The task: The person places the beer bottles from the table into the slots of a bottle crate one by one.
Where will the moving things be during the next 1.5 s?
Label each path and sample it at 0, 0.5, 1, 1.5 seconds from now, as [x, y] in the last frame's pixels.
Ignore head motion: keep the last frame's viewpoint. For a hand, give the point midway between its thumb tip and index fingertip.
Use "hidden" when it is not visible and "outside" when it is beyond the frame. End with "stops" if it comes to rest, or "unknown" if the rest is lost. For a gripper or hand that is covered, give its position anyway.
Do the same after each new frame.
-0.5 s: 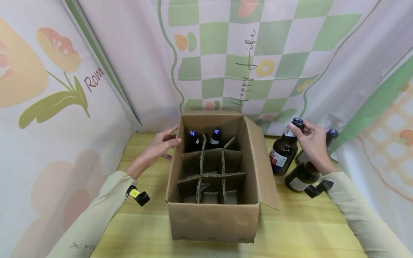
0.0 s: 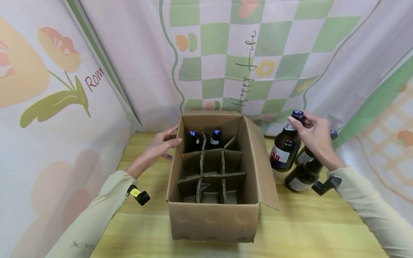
brown beer bottle with blue cap: [287, 143] [291, 134] [289, 118] [281, 115]
right hand: [299, 116] [306, 107] [320, 85] [311, 78]

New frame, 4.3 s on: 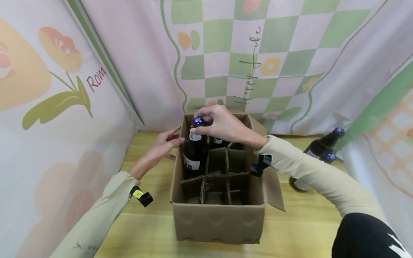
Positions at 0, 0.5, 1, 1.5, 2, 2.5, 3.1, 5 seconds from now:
brown beer bottle with blue cap: [195, 150] [193, 161] [194, 167] stops
right hand: [200, 128] [196, 152] [202, 154] [210, 149] [220, 140] [232, 129] [251, 122] [323, 162]

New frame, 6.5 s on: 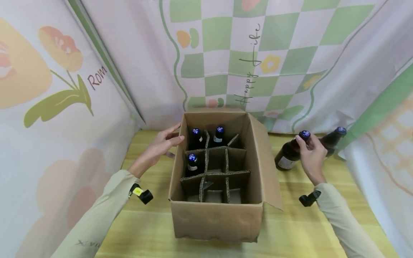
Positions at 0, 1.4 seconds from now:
brown beer bottle with blue cap: [292, 152] [291, 140]
right hand: [307, 136] [309, 111]

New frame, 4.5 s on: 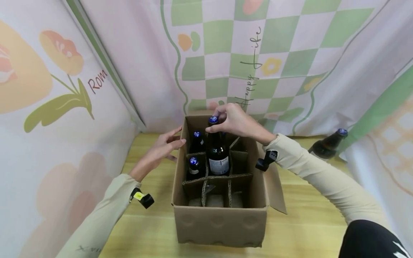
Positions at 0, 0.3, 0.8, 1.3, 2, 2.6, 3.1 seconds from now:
brown beer bottle with blue cap: [217, 150] [219, 150] [219, 151] [219, 158] [219, 163] stops
right hand: [219, 127] [223, 126] [224, 130] [224, 146] [220, 151] [227, 135] [241, 121]

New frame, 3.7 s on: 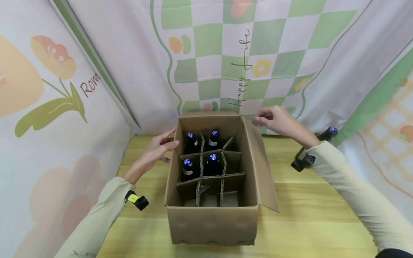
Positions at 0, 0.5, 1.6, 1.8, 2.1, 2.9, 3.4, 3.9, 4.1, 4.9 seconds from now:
brown beer bottle with blue cap: [318, 144] [318, 144] [318, 144] [313, 149] [311, 147] [305, 144] [303, 143] [304, 144] [303, 147] [298, 148]
right hand: [263, 120] [286, 119] [323, 127] [333, 133] [334, 130] [325, 125] [320, 126] [320, 126] [323, 126] [319, 122]

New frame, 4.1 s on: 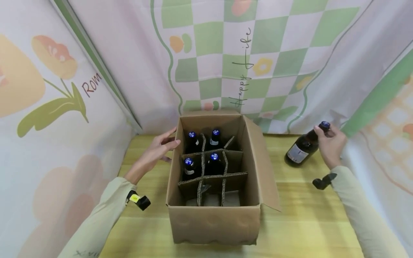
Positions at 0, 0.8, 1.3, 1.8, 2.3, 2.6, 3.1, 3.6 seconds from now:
brown beer bottle with blue cap: [305, 146] [299, 147] [296, 139] [295, 125] [288, 113] [279, 114] [267, 122] [257, 126]
right hand: [325, 125] [321, 122] [320, 113] [320, 96] [317, 79] [307, 77] [292, 82] [277, 87]

